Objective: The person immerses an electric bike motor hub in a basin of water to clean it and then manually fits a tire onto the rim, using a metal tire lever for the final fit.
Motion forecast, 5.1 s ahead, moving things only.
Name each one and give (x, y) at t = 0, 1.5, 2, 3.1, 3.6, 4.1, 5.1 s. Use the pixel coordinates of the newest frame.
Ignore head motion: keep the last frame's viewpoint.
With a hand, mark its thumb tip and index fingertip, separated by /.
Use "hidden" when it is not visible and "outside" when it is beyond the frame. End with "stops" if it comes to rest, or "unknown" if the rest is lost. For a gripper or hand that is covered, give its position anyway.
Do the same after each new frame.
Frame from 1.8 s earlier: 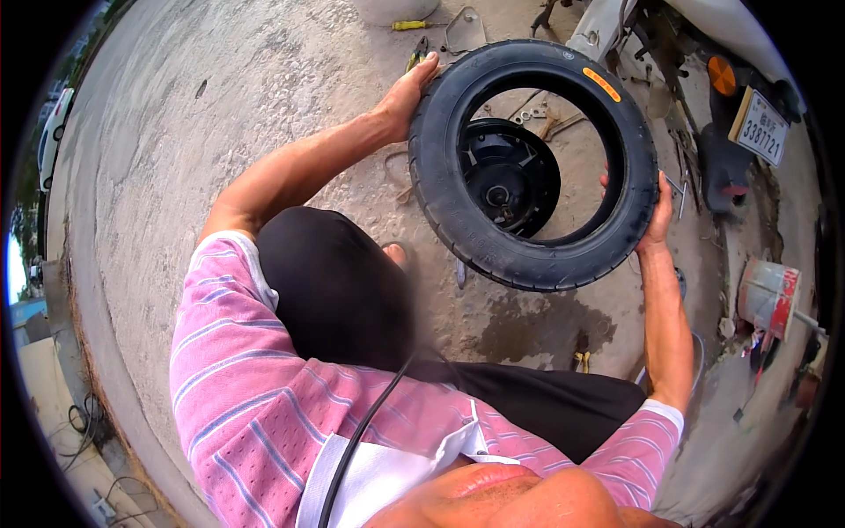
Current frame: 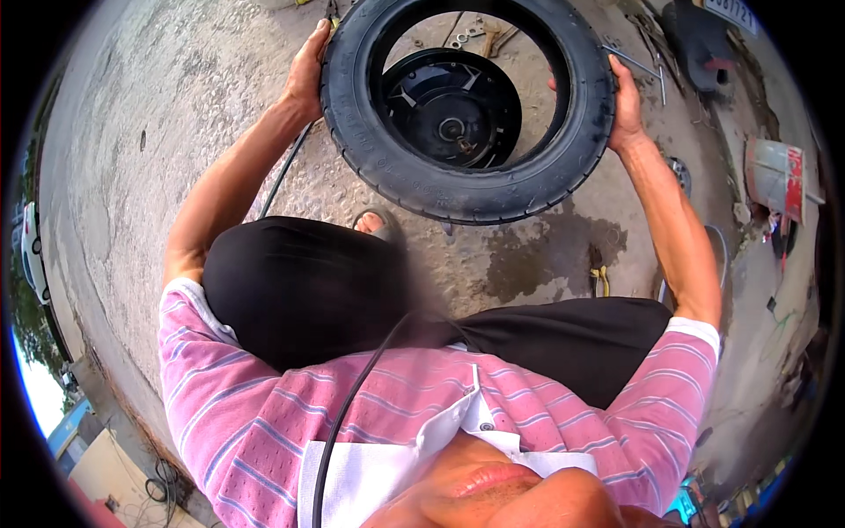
black tire with orange label: (469, 92) (474, 110) (471, 108) (458, 115) (447, 110) (442, 117) (434, 105)
left hand: (323, 24)/(363, 36) (327, 70)/(361, 82) (326, 74)/(360, 86) (332, 83)/(355, 89) (316, 79)/(346, 90) (301, 94)/(338, 104) (320, 72)/(340, 90)
right hand: (612, 55)/(563, 57) (592, 33)/(552, 46) (585, 34)/(550, 51) (571, 54)/(537, 64) (555, 41)/(524, 50) (539, 51)/(518, 61) (517, 68)/(520, 52)

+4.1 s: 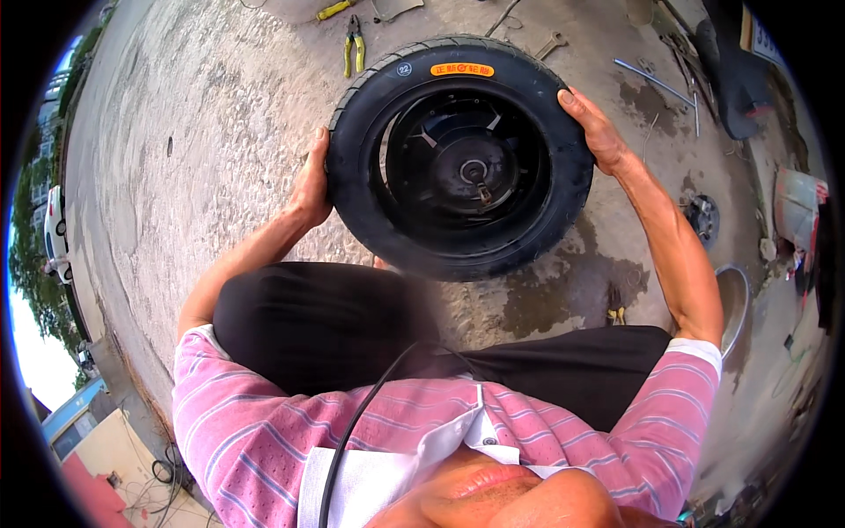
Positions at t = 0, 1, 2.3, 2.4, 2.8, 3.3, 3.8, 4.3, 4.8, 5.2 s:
black tire with orange label: (459, 158) (451, 149) (501, 151) (488, 152) (475, 142) (467, 144) (462, 145) (457, 152) stops
black motor hub with rim: (469, 161) (462, 168) (519, 184) (507, 186) (492, 181) (483, 179) (476, 177) (468, 180) stops
left hand: (315, 130)/(356, 137) (332, 110)/(356, 125) (424, 69)/(417, 92) (411, 94)/(405, 106) (398, 95)/(396, 109) (384, 98)/(386, 107) (370, 109)/(377, 115) (355, 116)/(370, 122) (353, 125)/(363, 130) (354, 125)/(364, 130)
right hand: (564, 88)/(542, 94) (539, 110)/(545, 85) (612, 112)/(607, 128) (607, 115)/(597, 128) (595, 102)/(587, 117) (585, 99)/(582, 115) (575, 95)/(574, 114) (562, 93)/(563, 112) (560, 94)/(560, 117) (560, 94)/(563, 120)

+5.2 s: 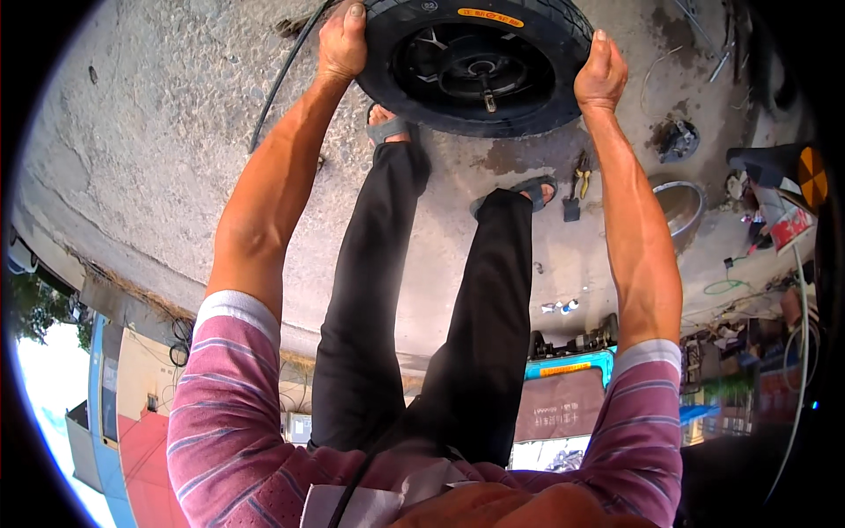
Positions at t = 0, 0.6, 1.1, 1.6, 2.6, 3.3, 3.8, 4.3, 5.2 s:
black tire with orange label: (475, 55) (469, 54) (478, 49) (468, 53) (455, 40) (458, 44) (471, 47) (466, 51) (476, 55)
black motor hub with rim: (477, 69) (472, 64) (479, 63) (467, 68) (491, 57) (492, 68) (476, 67) (475, 67) (485, 68)
long metal tire lever: (284, 66) (284, 66) (284, 66) (284, 66) (284, 66) (284, 66) (284, 66) (268, 96) (374, 182)
left hand: (352, 8)/(356, 1) (344, 5)/(347, 0) (357, 12)/(359, 4) (348, 21)/(353, 10) outside outside outside (297, 66)/(280, 55) (371, 193)/(372, 183)
right hand: (599, 32)/(589, 42) (595, 24)/(584, 33) (595, 33)/(587, 25) (594, 41)/(583, 27) outside outside outside outside outside

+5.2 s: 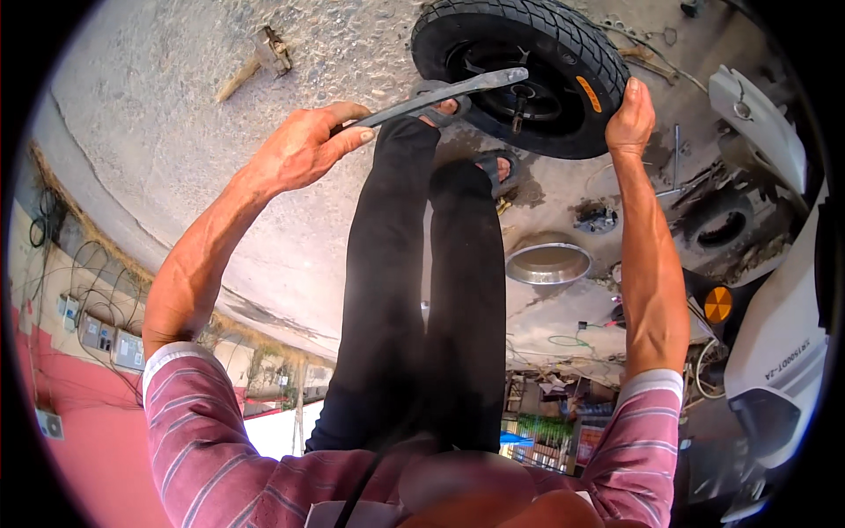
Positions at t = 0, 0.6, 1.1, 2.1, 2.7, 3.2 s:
long metal tire lever: (370, 121) (382, 128) (394, 159) (397, 165) (389, 125) (430, 194)
left hand: (369, 131)/(363, 121) (412, 127)/(390, 125) (450, 152)/(439, 136) (460, 144)/(453, 126) (473, 118)/(449, 114) (487, 185)/(475, 176)

